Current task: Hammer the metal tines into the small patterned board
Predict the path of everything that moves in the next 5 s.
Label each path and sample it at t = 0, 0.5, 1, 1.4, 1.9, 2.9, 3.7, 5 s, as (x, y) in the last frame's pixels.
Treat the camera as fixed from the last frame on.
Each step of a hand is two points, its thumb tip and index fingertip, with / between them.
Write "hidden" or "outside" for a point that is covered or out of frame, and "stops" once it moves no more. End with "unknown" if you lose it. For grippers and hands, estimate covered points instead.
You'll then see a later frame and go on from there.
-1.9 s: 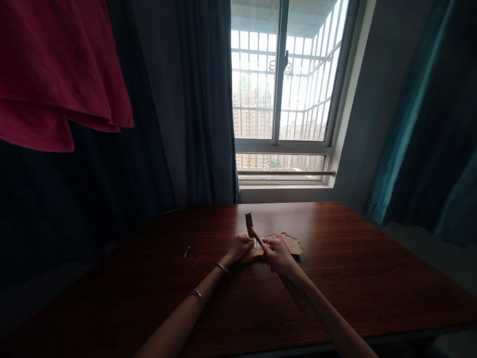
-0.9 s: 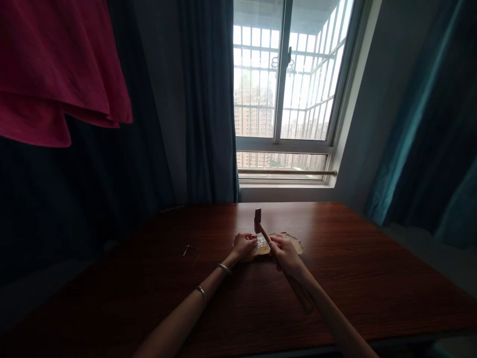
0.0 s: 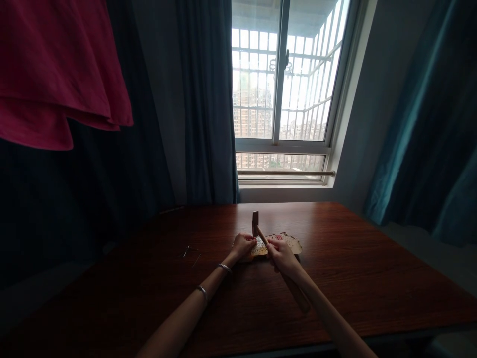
wooden-handled hammer: (274, 257) (296, 251) (327, 261) (327, 265) (327, 265) (328, 267) (326, 263) (326, 263)
thin metal tine: hidden hidden hidden hidden hidden hidden (242, 230) (255, 236)
left hand: (256, 240)/(256, 242) (255, 243)/(255, 239) (237, 237)/(240, 235) (220, 244)/(223, 244) (196, 254)/(192, 254) (195, 258)/(196, 259) (242, 232)/(241, 233) (254, 247)/(254, 237)
right hand: (266, 243)/(261, 243) (288, 240)/(287, 234) (321, 254)/(318, 249) (322, 257)/(321, 250) (321, 260)/(322, 260) (321, 260)/(315, 254) (268, 245)/(265, 243) (263, 233)/(261, 234)

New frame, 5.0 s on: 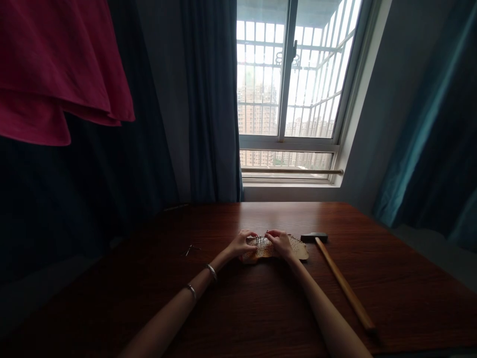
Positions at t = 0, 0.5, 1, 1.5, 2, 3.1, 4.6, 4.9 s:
left hand: (258, 249)/(258, 238) (262, 248)/(261, 242) (262, 248)/(261, 242) (262, 247)/(260, 242) (262, 247)/(260, 243) (263, 241)/(264, 240) stops

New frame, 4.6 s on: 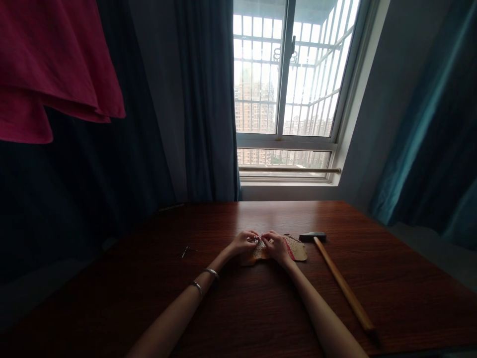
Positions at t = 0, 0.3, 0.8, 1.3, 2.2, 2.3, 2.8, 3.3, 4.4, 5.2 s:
wooden-handled hammer: (333, 268) (333, 268) (333, 268) (333, 268) (333, 268) (331, 265) (298, 253) (286, 256) (286, 253) (284, 256)
right hand: (263, 238)/(261, 240) (263, 238)/(261, 240) (263, 238)/(260, 240) (269, 235)/(266, 232) (323, 256)/(325, 256) (321, 252)/(322, 253) (285, 239)/(278, 234) (273, 240)/(267, 234) stops

